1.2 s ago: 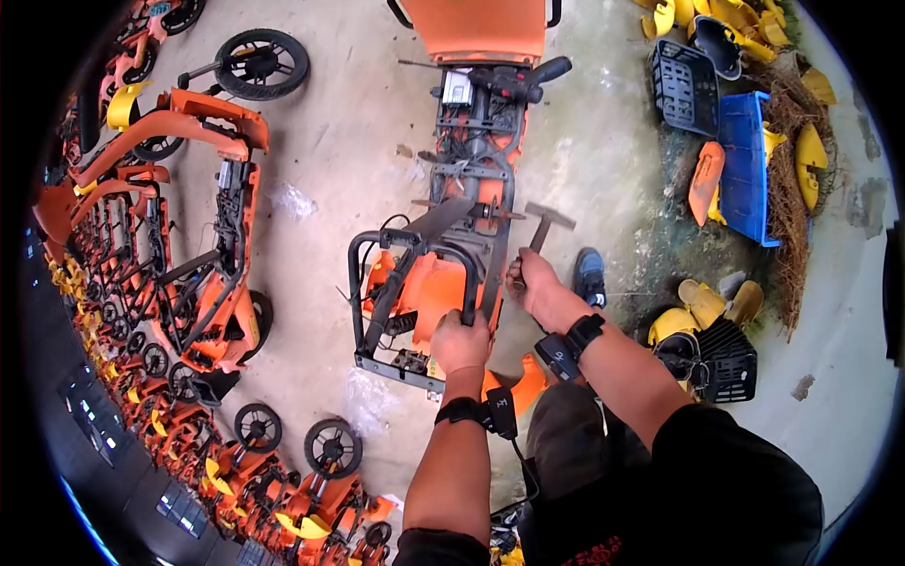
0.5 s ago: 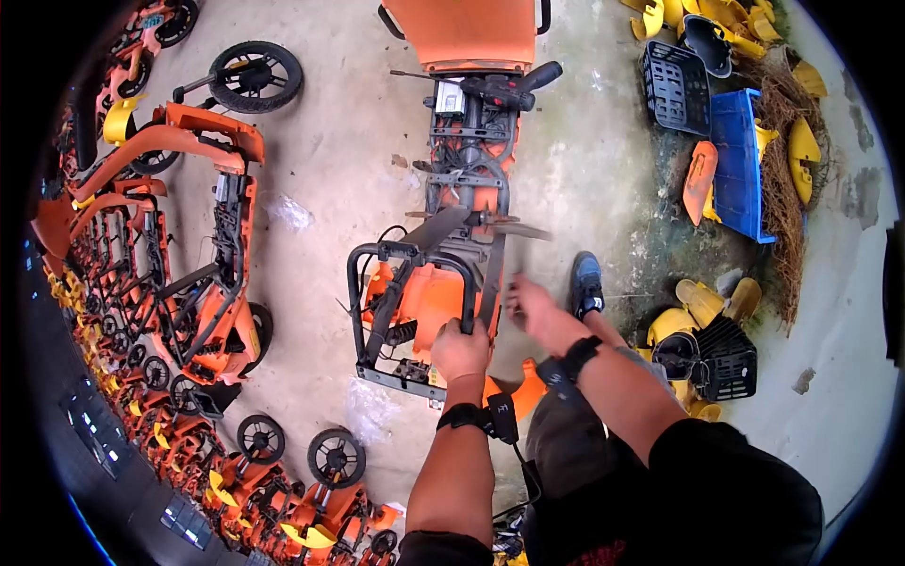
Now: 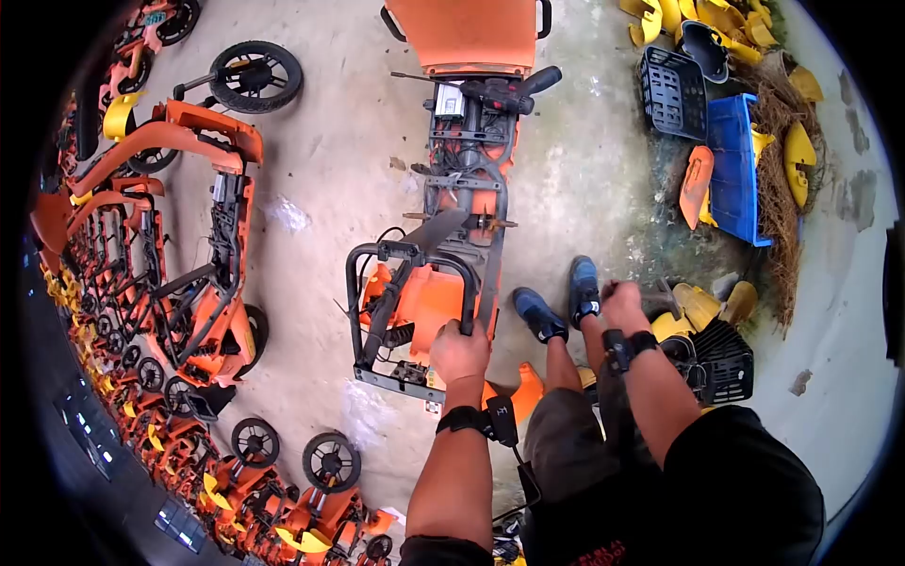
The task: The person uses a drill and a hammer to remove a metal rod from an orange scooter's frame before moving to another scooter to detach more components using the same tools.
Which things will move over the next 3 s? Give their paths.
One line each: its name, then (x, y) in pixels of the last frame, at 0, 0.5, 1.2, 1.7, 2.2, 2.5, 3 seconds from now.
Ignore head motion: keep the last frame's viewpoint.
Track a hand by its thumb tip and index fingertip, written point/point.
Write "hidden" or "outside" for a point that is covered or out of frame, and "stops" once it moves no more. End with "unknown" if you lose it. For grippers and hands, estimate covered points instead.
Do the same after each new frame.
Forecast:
hammer: (617, 287) (613, 274) (606, 275) (521, 253) (639, 319) (616, 248) (465, 140)
right hand: (603, 276)/(601, 283) (605, 274)/(605, 284) (591, 280)/(592, 287) (511, 274)/(514, 284) (641, 311)/(642, 316) (643, 280)/(647, 287) (484, 147)/(476, 129)

